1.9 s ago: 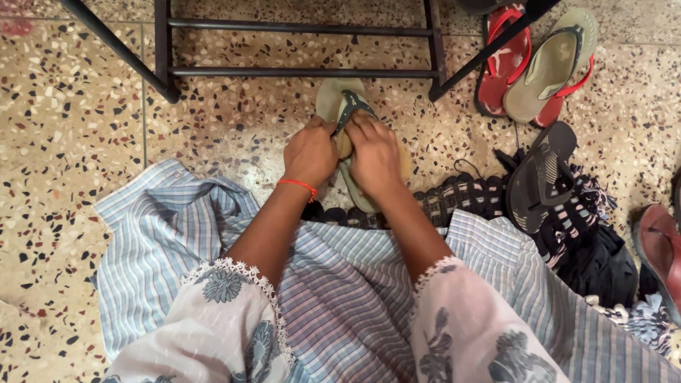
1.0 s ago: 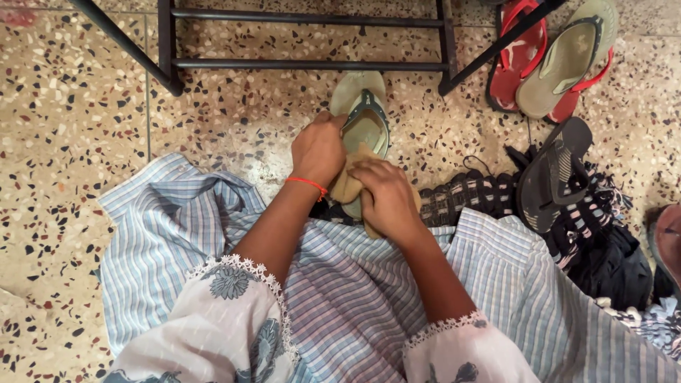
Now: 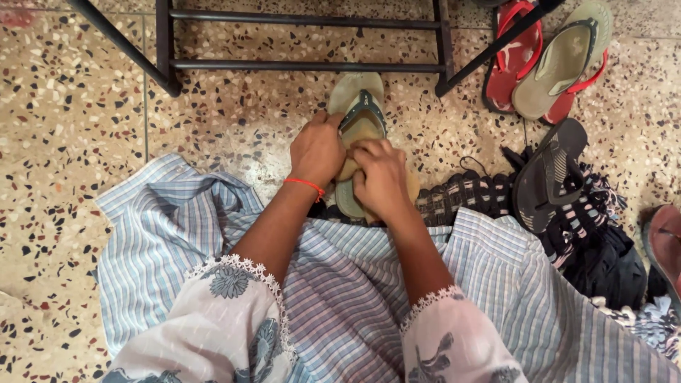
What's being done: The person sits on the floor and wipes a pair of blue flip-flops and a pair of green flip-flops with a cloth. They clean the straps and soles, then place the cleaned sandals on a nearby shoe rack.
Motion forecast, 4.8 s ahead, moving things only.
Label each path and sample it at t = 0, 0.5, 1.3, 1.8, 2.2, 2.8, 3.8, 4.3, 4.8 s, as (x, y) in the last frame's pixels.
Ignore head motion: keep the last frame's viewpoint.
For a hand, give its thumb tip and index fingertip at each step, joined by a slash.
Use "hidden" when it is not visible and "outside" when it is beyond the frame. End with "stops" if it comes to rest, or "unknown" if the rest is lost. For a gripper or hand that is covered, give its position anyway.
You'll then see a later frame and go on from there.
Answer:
olive green flip-flop: (358, 143) (358, 144) (358, 139) (356, 142) (359, 144) (359, 146) (369, 166) stops
tan wiping cloth: (364, 154) (364, 159) (355, 196) (372, 173) (385, 199) (381, 182) (407, 141) (400, 120) (381, 108)
left hand: (332, 136)/(341, 116) (334, 133)/(344, 115) (330, 140)/(342, 114) (334, 144)/(343, 116) (333, 144)/(343, 116) (334, 145)/(342, 118) (346, 164)/(348, 139) stops
right hand: (362, 173)/(350, 157) (362, 174)/(348, 163) (357, 203)/(343, 185) (376, 165)/(369, 141) (387, 190)/(371, 172) (384, 186)/(377, 160) (417, 123)/(409, 102) (408, 120)/(402, 96) (400, 123)/(381, 103)

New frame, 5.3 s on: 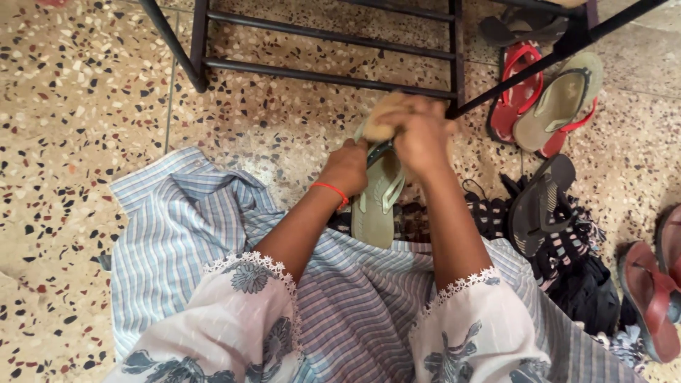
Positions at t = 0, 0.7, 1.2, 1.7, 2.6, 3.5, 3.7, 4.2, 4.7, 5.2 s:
olive green flip-flop: (377, 181) (376, 179) (373, 180) (373, 181) (376, 181) (378, 144) (378, 144) (380, 159) (383, 158) (387, 161)
tan wiping cloth: (388, 117) (415, 162) (368, 116) (337, 141) (325, 150) (405, 178) (392, 194) (376, 194) (379, 208) (388, 221)
left hand: (356, 173)/(361, 149) (382, 167)/(376, 133) (357, 135)/(362, 97) (358, 152)/(369, 137) (341, 163)/(354, 137) (412, 145)/(413, 143) (402, 156)/(392, 154) (369, 156)/(370, 134) (361, 160)/(370, 132) (362, 158)/(371, 133)
right hand: (406, 138)/(379, 123) (437, 143)/(440, 117) (384, 165)/(392, 132) (392, 168)/(387, 134) (362, 203)/(382, 168) (421, 184)/(442, 160) (385, 197)/(391, 171) (391, 173)/(383, 148) (401, 215)/(378, 204) (406, 230)/(377, 212)

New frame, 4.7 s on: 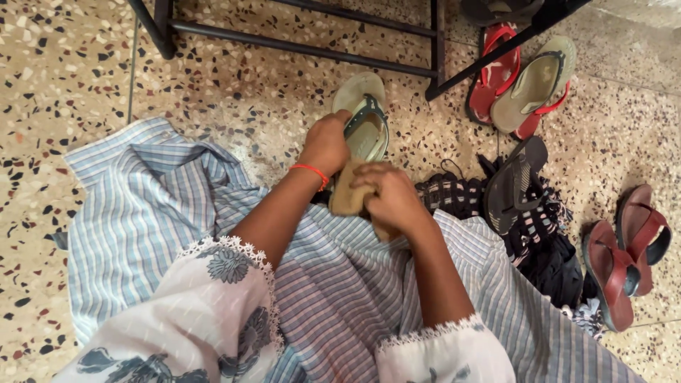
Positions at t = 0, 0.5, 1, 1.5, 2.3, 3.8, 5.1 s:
olive green flip-flop: (361, 138) (364, 142) (363, 142) (364, 137) (363, 141) (362, 140) (373, 152)
tan wiping cloth: (354, 191) (363, 204) (346, 203) (348, 210) (394, 200) (405, 184) (398, 110)
left hand: (337, 141)/(348, 111) (338, 138)/(349, 112) (339, 138)/(349, 118) (339, 139)/(349, 117) (339, 141)/(349, 114) (366, 186)/(356, 120) (347, 138)/(372, 130)
right hand: (377, 199)/(354, 187) (382, 214)/(353, 195) (370, 216)/(342, 191) (372, 222)/(345, 207) (403, 199)/(385, 176) (406, 186)/(417, 158) (411, 138)/(400, 98)

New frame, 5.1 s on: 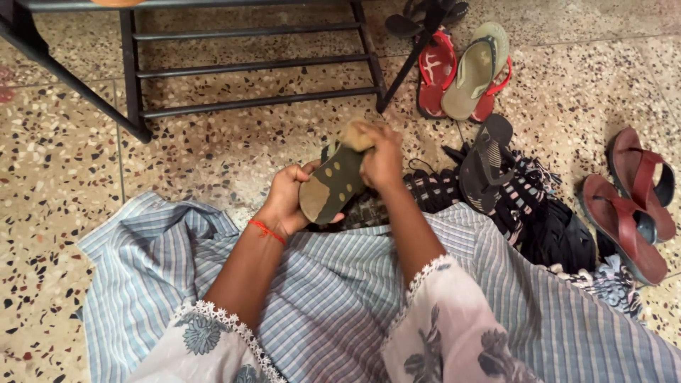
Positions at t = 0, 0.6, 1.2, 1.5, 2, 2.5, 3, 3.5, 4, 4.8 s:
olive green flip-flop: (335, 179) (342, 158) (338, 164) (342, 148) (340, 159) (338, 162) (346, 154) (343, 157) (339, 163) (292, 139)
tan wiping cloth: (359, 136) (316, 183) (374, 144) (329, 163) (371, 124) (355, 192) (342, 181) (370, 121) (343, 147) (392, 212)
left hand: (308, 173)/(335, 160) (304, 158)/(330, 163) (310, 164)/(328, 166) (309, 162)/(328, 162) (311, 160)/(328, 161) (309, 166)/(326, 169) (314, 168)/(333, 170) (317, 164)/(334, 166) (313, 160)/(337, 165) (302, 180)/(288, 166)
right hand: (379, 156)/(357, 126) (344, 203)/(310, 182) (388, 155)/(375, 130) (352, 176)/(323, 159) (387, 131)/(372, 112) (362, 187)/(349, 164) (357, 194)/(336, 165) (385, 129)/(370, 111) (368, 161)/(343, 141) (416, 189)/(392, 176)

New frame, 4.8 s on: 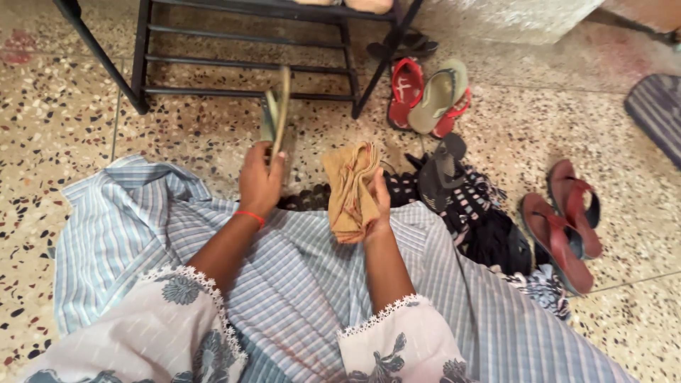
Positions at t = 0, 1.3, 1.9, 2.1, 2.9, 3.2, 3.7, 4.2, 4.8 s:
olive green flip-flop: (277, 122) (302, 153) (299, 160) stops
tan wiping cloth: (353, 191) (370, 194) (357, 175) (397, 153) (373, 151) (307, 150) (306, 158) (303, 163) (306, 168)
left hand: (281, 155)/(271, 144) (296, 191)/(292, 174) (295, 171)/(290, 144) (296, 173)/(292, 146) (298, 172)/(293, 145) (299, 173)/(293, 145) (291, 174)/(289, 150) (289, 163)/(286, 151) (294, 159)/(289, 150)
right hand: (373, 173)/(355, 163) (377, 181)/(369, 172) (355, 166)/(357, 155) (396, 144)/(396, 137) (373, 143)/(377, 127) (304, 172)/(308, 150) (302, 170)/(303, 154) stops

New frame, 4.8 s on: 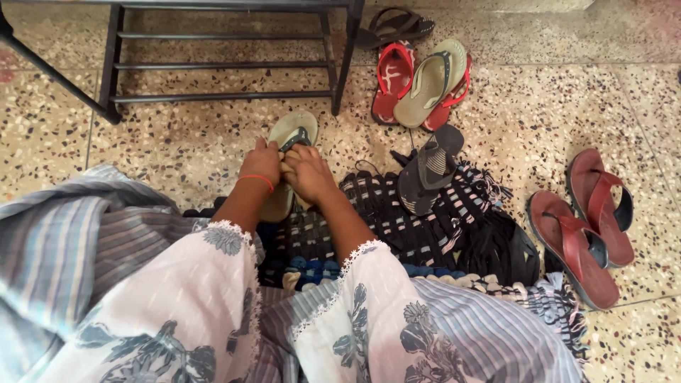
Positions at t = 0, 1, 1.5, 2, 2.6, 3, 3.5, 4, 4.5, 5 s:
olive green flip-flop: (285, 163) (291, 173) (293, 171) (294, 173) (294, 174) (292, 171) (294, 171) (289, 162) (296, 170) (295, 171)
tan wiping cloth: (289, 170) (310, 170) (300, 178) (322, 179) (328, 181) (327, 174) (325, 223) (310, 186) (341, 154) (345, 144)
left hand: (277, 161)/(273, 151) (277, 196)/(273, 165) (280, 180)/(277, 160) (282, 197)/(275, 163) (283, 187)/(275, 162) (288, 178)/(273, 160) (278, 192)/(265, 173) (283, 181)/(279, 147) (286, 174)/(282, 160) (293, 178)/(287, 161)
right hand: (286, 174)/(284, 159) (297, 171)/(289, 162) (294, 201)/(286, 173) (294, 170)/(288, 163) (295, 182)/(290, 175) (295, 172)/(288, 168) (309, 221)/(302, 207) (306, 192)/(304, 172) (332, 138)/(340, 119) (348, 144)/(344, 127)

